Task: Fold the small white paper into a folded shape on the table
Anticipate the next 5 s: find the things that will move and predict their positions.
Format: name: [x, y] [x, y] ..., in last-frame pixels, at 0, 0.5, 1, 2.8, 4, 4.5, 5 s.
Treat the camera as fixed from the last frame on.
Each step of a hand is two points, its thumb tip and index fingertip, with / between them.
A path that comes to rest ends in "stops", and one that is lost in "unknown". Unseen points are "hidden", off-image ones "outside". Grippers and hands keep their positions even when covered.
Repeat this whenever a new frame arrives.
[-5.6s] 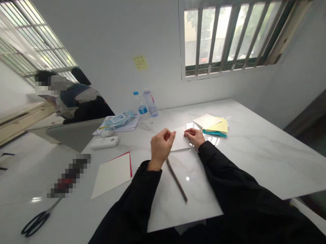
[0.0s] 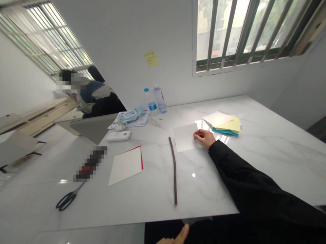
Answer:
right hand: [194, 136]/[195, 136] [193, 136]/[194, 136] [193, 135]/[193, 135] [189, 136]/[191, 137] [188, 138]/[189, 140] stops

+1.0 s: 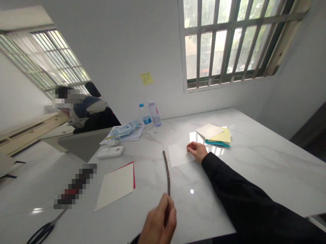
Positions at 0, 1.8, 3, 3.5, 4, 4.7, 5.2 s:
right hand: [188, 148]/[188, 148] [184, 149]/[186, 150] [183, 152]/[184, 154] [184, 152]/[184, 153] [185, 152]/[184, 153] [192, 158]/[192, 157] [210, 190]/[208, 189]

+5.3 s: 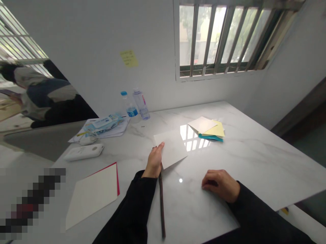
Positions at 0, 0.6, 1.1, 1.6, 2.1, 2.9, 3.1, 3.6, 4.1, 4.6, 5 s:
small white paper: [171, 148] [171, 151] [170, 150] [173, 149] [171, 152] [171, 152] [166, 145] [174, 149] [180, 138] [173, 140] [176, 135]
left hand: [164, 143]/[165, 143] [165, 144]/[167, 143] [169, 145]/[170, 143] [175, 150]/[173, 145] [175, 150]/[175, 145] [175, 149]/[174, 146] [164, 145]/[161, 141] [170, 148]/[169, 145] [166, 143]/[163, 130] [170, 144]/[160, 132] [172, 145]/[154, 131]
right hand: [203, 185]/[204, 188] [175, 151]/[178, 150] [178, 147]/[177, 147] [177, 150]/[177, 150] [178, 150]/[178, 150] [178, 149]/[179, 151] [181, 149]/[181, 150] [186, 138]/[184, 143] [187, 137]/[186, 135] [178, 146]/[179, 143] [182, 141]/[185, 140]

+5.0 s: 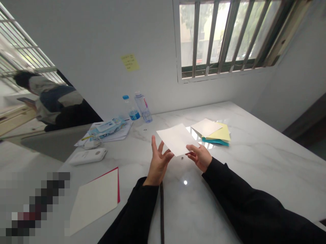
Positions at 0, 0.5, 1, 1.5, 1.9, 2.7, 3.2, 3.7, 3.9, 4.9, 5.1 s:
small white paper: [178, 140] [173, 148] [169, 148] [171, 152] [170, 157] [169, 156] [215, 137] [189, 146] [190, 146] [186, 142] [182, 141]
left hand: [173, 152]/[155, 136] [168, 149]/[153, 137] [167, 146]/[170, 140] [169, 146]/[173, 142] [170, 147]/[172, 149] [172, 147]/[169, 145] [173, 150]/[171, 138] [189, 164]/[182, 141] [187, 162]/[181, 141] [180, 154]/[180, 150] [174, 151]/[174, 147]
right hand: [185, 146]/[187, 144] [176, 159]/[178, 152] [175, 164]/[180, 138] [176, 157]/[178, 149] [177, 156]/[180, 145] [178, 153]/[182, 156] [205, 133]/[200, 142] [197, 138]/[186, 150] [198, 139]/[185, 146] unknown

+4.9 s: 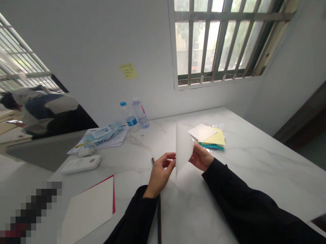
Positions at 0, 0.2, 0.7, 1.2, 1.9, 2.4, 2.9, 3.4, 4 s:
small white paper: [183, 148] [180, 147] [173, 152] [169, 159] stops
left hand: [178, 160]/[178, 155] [172, 157]/[172, 153] [166, 154]/[162, 143] [174, 159]/[166, 145] [171, 157]/[167, 147] stops

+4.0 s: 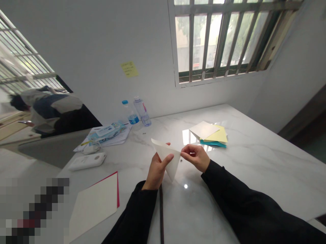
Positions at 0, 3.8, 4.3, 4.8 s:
small white paper: [170, 157] [187, 152] [187, 152] [182, 152]
left hand: [172, 154]/[167, 143] [183, 160]/[179, 149] [183, 159]/[180, 149] [175, 153]/[175, 147]

